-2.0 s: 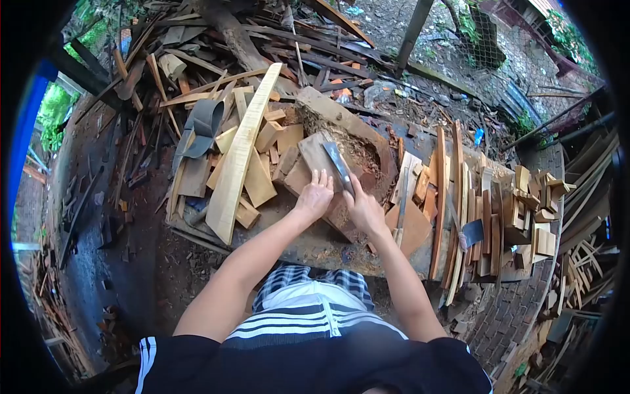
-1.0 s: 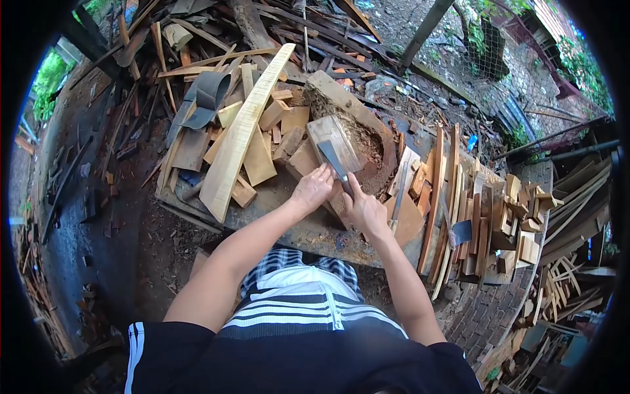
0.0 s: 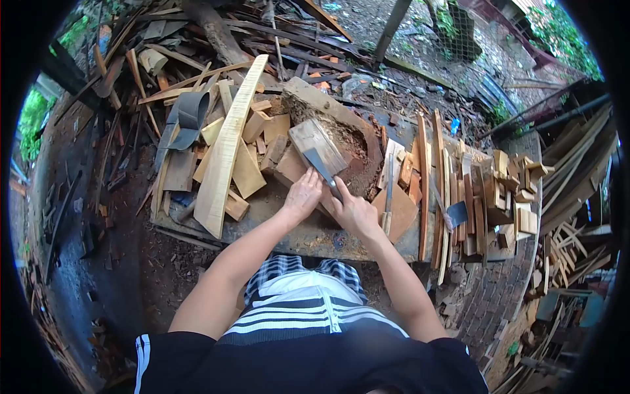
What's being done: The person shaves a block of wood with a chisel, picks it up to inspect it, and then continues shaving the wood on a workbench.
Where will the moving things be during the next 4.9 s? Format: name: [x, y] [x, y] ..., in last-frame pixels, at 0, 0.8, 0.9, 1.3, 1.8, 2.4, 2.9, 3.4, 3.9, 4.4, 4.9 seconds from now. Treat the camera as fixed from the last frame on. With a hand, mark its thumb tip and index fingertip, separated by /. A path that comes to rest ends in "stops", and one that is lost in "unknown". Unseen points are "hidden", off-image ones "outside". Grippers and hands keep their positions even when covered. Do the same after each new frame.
rectangular grey-brown wood block: [318, 150] [318, 148] [317, 148] [318, 147] [318, 146] [319, 151] [317, 161] [335, 178] [328, 165] [324, 159] [328, 160]
wide chisel with dark handle: [326, 174] [329, 167] [328, 166] [327, 162] [326, 161] [355, 183] [356, 206] [392, 198] [370, 191] [351, 174] [341, 179]
left hand: [315, 189]/[317, 176] [315, 188]/[318, 171] [315, 188]/[318, 171] [315, 188]/[319, 171] [314, 189]/[320, 170] [304, 132]/[293, 117] [299, 146]/[292, 153] [303, 184]/[306, 184] [323, 187]/[323, 195] [336, 184]/[340, 188] [328, 212]/[330, 186]
right hand: [334, 200]/[339, 179] [336, 192]/[341, 171] [335, 189]/[341, 166] [335, 185]/[340, 163] [333, 183]/[338, 162] [356, 206]/[362, 194] [359, 233]/[367, 219] [388, 225]/[394, 214] [372, 219]/[380, 205] [356, 199]/[361, 188] [348, 206]/[357, 190]

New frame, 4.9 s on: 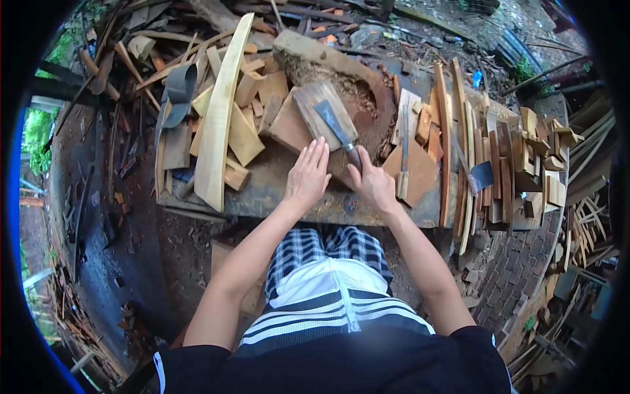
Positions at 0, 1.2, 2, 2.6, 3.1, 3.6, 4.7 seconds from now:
wide chisel with dark handle: [343, 137] [338, 157] [326, 144] [327, 149] [322, 139] [321, 133] [310, 117]
left hand: [330, 176]/[329, 146] [319, 175]/[323, 152] [310, 179]/[321, 153] [314, 179]/[322, 154] [316, 176]/[322, 152] [321, 173]/[322, 153] [317, 178]/[321, 161]
right hand: [352, 167]/[362, 148] [345, 188]/[356, 162] [337, 175]/[346, 148] [342, 183]/[348, 154] [336, 170]/[344, 143] [333, 160]/[341, 135] [321, 143]/[329, 119]

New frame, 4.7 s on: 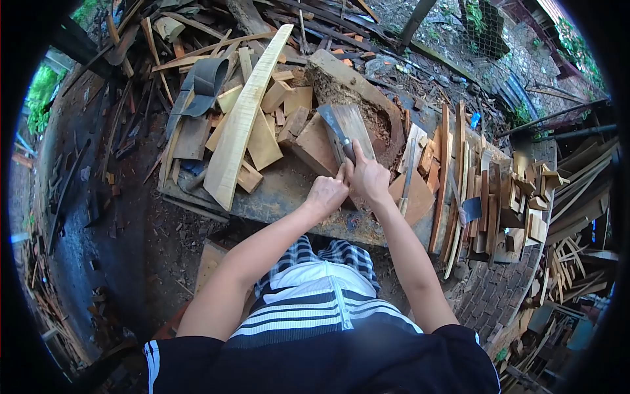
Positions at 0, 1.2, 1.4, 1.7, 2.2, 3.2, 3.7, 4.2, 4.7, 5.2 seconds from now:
wide chisel with dark handle: [341, 136] [359, 158] [358, 156] [362, 159] [365, 144] [372, 145] [366, 168] [368, 190] [369, 190] [367, 176]
right hand: [346, 161]/[357, 141] [363, 183]/[373, 165] [362, 181]/[374, 164] [366, 186]/[376, 168] [368, 167]/[380, 151] [376, 167]/[386, 152] [371, 199]/[382, 181] [372, 219]/[383, 199] [372, 218]/[383, 198] [371, 204]/[383, 186]

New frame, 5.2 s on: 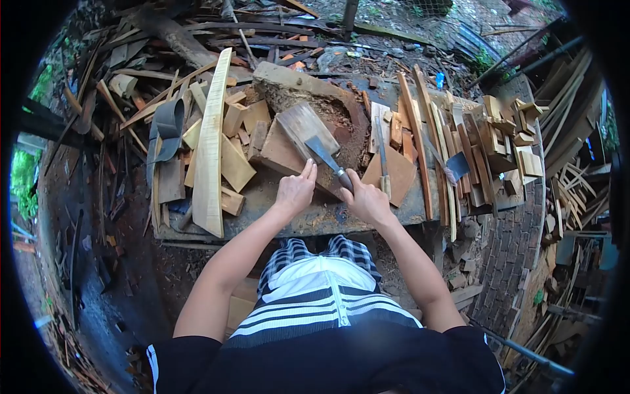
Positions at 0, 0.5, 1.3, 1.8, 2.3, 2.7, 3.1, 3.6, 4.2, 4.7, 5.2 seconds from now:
rectangular grey-brown wood block: [307, 133] [307, 132] [306, 133] [304, 133] [305, 129] [273, 139] [270, 267] outside outside outside outside
wide chisel with dark handle: [333, 165] [324, 162] [313, 146] [337, 133] [358, 146] [345, 144] [271, 184] outside outside outside outside
left hand: [308, 187]/[314, 165] [308, 184]/[312, 164] [309, 183]/[312, 165] [312, 180]/[316, 164] [329, 157]/[330, 128] [281, 158]/[252, 149] [259, 306]/[242, 281] outside outside outside outside/[293, 388]
right hand: [344, 191]/[352, 171] [333, 186]/[343, 169] [320, 166]/[329, 153] [341, 147]/[340, 154] [366, 159]/[363, 161] [357, 164]/[354, 158] [288, 200]/[280, 199] outside outside outside outside

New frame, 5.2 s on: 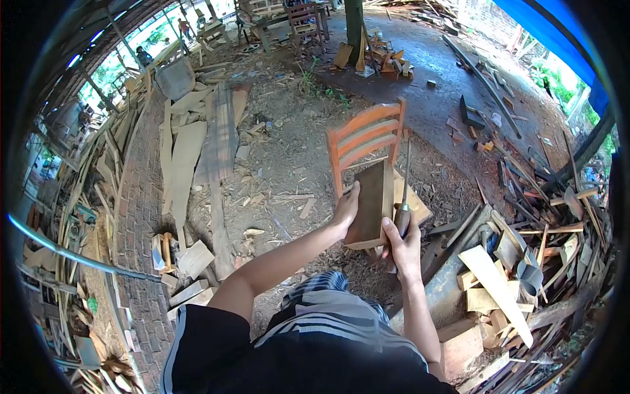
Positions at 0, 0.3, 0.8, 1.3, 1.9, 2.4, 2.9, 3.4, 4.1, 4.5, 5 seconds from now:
rectangular grey-brown wood block: [370, 205] [381, 222] [394, 250] [414, 261] [448, 265] [485, 303] [484, 332] [465, 355] [473, 356] stops
wide chisel with dark handle: [405, 197] [418, 209] [442, 214] [464, 225] [489, 245] [512, 308] [485, 365] [459, 367] stops
left hand: [355, 182]/[371, 192] [375, 196]/[394, 206] [393, 231]/[413, 262] [398, 225]/[421, 252] [447, 248]/[456, 264] [498, 292]/[488, 309] [487, 323]/[486, 331] [465, 347]/[466, 348] [452, 353]/[461, 367] [446, 356]/[464, 367] [450, 359]/[463, 368]
right hand: [384, 218]/[393, 218] [400, 233]/[408, 224] [427, 238]/[433, 232] [445, 245]/[452, 244] [475, 251]/[474, 254] [506, 303]/[505, 302] [479, 357]/[475, 363] [449, 359]/[446, 367] [443, 359]/[451, 370] stops

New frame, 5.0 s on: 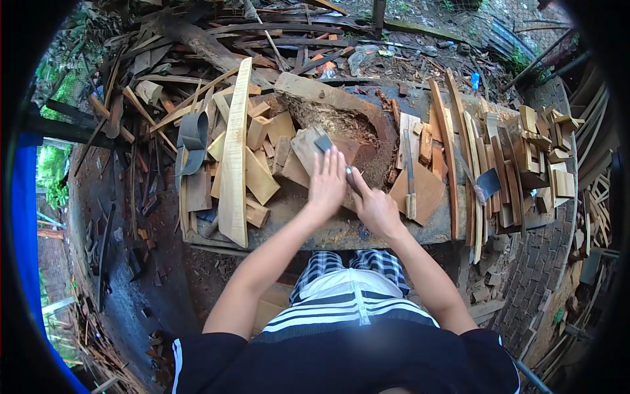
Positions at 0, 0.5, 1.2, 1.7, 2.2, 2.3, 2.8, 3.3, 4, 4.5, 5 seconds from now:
wide chisel with dark handle: [342, 165] [353, 172] [361, 166] [345, 165] [356, 175] [355, 173] [339, 150] [341, 150] [339, 148] [343, 166] [334, 169]
left hand: [340, 178]/[337, 151] [348, 185]/[346, 160] [341, 171]/[316, 135] [332, 194]/[313, 162] [331, 191]/[312, 159] [330, 190]/[311, 157] [333, 185]/[312, 156] [332, 185]/[313, 155] [334, 184]/[313, 153] [328, 192]/[315, 162] [327, 192]/[326, 178]
right hand: [357, 197]/[357, 168] [368, 206]/[367, 177] [375, 197]/[379, 173] [361, 197]/[361, 170] [370, 205]/[370, 179] [366, 203]/[365, 176] [350, 174]/[351, 150] [353, 178]/[353, 153] [350, 171]/[349, 147] [358, 193]/[355, 166] [347, 195]/[343, 170]

